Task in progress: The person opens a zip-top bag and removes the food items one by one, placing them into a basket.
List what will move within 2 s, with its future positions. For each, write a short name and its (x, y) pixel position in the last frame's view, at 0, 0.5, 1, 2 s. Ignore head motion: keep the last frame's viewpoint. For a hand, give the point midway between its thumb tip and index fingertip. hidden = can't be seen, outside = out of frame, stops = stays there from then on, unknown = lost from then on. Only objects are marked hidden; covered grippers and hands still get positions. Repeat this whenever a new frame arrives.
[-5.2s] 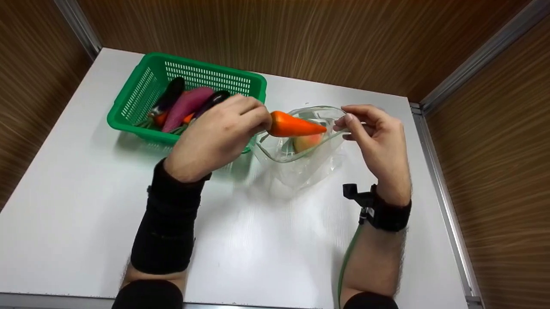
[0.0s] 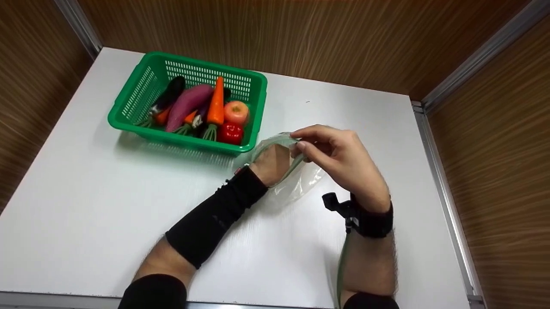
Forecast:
clear zip-top bag: hidden (290, 169) (295, 163) (306, 141)

